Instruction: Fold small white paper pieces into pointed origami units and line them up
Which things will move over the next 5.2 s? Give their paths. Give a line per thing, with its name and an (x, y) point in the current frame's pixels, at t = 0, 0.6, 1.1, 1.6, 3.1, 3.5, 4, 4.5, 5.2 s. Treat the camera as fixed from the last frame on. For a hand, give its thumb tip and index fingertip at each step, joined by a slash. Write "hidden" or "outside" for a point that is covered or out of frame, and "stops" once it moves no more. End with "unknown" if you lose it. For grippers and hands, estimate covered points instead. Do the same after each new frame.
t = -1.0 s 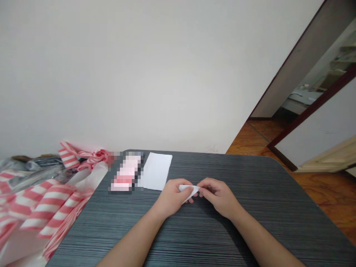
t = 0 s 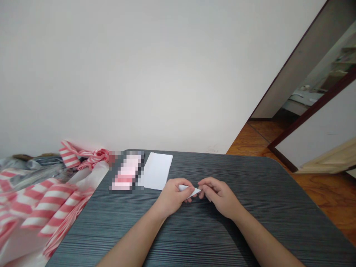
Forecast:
left hand: (194, 188)/(195, 192) (194, 188)/(196, 195) (194, 185)/(196, 191) (193, 185)/(196, 189) (195, 190)/(195, 185) (199, 197)/(197, 185) (196, 193)/(195, 180) (190, 190)/(193, 175) (194, 189)/(193, 184)
right hand: (203, 187)/(198, 187) (202, 191)/(202, 198) (202, 191)/(203, 198) (203, 188)/(205, 194) (197, 191)/(198, 191) (198, 190)/(199, 190) (199, 191)/(197, 183) (203, 186)/(195, 184) (201, 187)/(197, 185)

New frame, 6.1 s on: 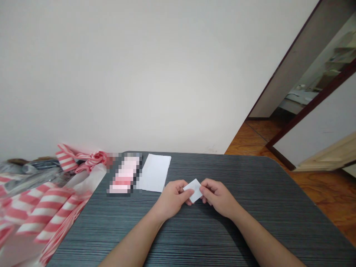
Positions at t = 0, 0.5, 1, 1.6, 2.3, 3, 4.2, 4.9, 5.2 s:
folded white paper: (194, 191) (194, 193) (197, 197) (194, 190) (194, 191) (192, 190) (193, 193) (195, 190) (194, 190)
left hand: (194, 190)/(194, 195) (195, 191)/(196, 199) (196, 196)/(195, 204) (195, 189)/(195, 197) (192, 185)/(196, 196) (196, 194)/(196, 194) (193, 185)/(197, 195) (194, 186)/(199, 190) (195, 190)/(198, 191)

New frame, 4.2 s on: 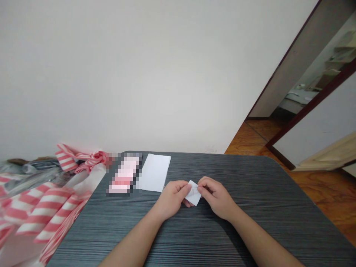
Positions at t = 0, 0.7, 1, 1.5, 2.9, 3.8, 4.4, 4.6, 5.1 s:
left hand: (193, 185)/(197, 195) (193, 186)/(199, 190) (195, 189)/(198, 191) (194, 188)/(195, 192) (196, 190)/(197, 195) (191, 184)/(195, 195) (192, 185)/(194, 194) (190, 183)/(194, 187) (193, 188)/(194, 185)
right hand: (199, 187)/(200, 194) (202, 184)/(203, 190) (202, 185)/(202, 191) (201, 186)/(199, 184) (198, 190)/(203, 198) (201, 187)/(205, 197) (200, 187)/(205, 199) (201, 187)/(206, 198) (201, 191)/(195, 192)

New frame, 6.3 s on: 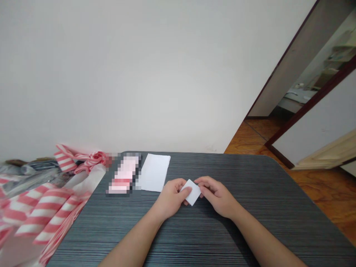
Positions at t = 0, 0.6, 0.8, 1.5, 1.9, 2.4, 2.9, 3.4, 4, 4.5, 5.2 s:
right hand: (201, 188)/(195, 185) (198, 196)/(195, 195) (198, 194)/(196, 196) (198, 188)/(197, 183) (198, 188)/(199, 197) (198, 189)/(201, 198) (198, 190)/(201, 199) (199, 187)/(202, 196) (200, 186)/(203, 194) (200, 186)/(202, 195) (199, 189)/(197, 188)

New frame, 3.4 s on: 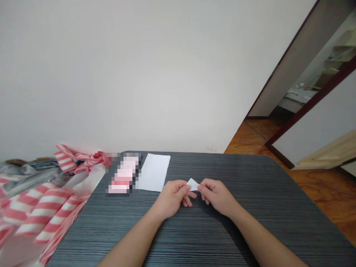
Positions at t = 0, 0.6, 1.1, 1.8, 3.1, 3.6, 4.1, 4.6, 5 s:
folded white paper: (192, 185) (192, 185) (192, 185) (194, 192) (192, 189) (192, 184) (192, 189) (192, 189) (193, 193)
left hand: (192, 185)/(196, 194) (191, 184)/(195, 191) (191, 183)/(194, 191) (193, 189)/(193, 189) (195, 191)/(195, 186) (191, 187)/(191, 176) (194, 191)/(194, 195) (195, 192)/(196, 201) (197, 193)/(197, 204)
right hand: (199, 187)/(202, 196) (200, 186)/(202, 194) (200, 186)/(202, 195) (198, 189)/(197, 188) (197, 191)/(192, 187) (203, 188)/(193, 186) (197, 191)/(195, 192) (196, 190)/(197, 196) (196, 190)/(194, 194)

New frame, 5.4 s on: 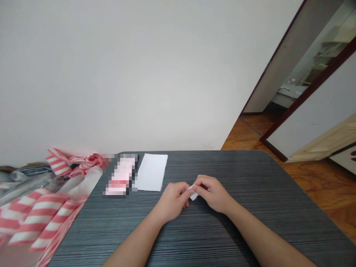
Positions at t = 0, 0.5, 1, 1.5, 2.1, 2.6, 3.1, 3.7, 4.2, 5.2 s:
folded white paper: (193, 194) (192, 194) (189, 180) (191, 180) (192, 179) (191, 180) (192, 181) (191, 183) (192, 185) (192, 188)
left hand: (194, 189)/(192, 201) (193, 186)/(193, 193) (180, 175)/(181, 177) (180, 177)/(181, 178) (185, 180)/(184, 177) (187, 180)/(186, 181) (188, 181)/(187, 182) (190, 185)/(189, 180) (191, 187)/(190, 193) (193, 192)/(192, 204)
right hand: (194, 187)/(194, 192) (194, 186)/(194, 191) (201, 178)/(199, 179) (199, 181)/(197, 182) (202, 178)/(200, 181) (199, 181)/(199, 182) (197, 183)/(199, 188) (196, 186)/(197, 191) (196, 188)/(196, 193) (197, 185)/(199, 191)

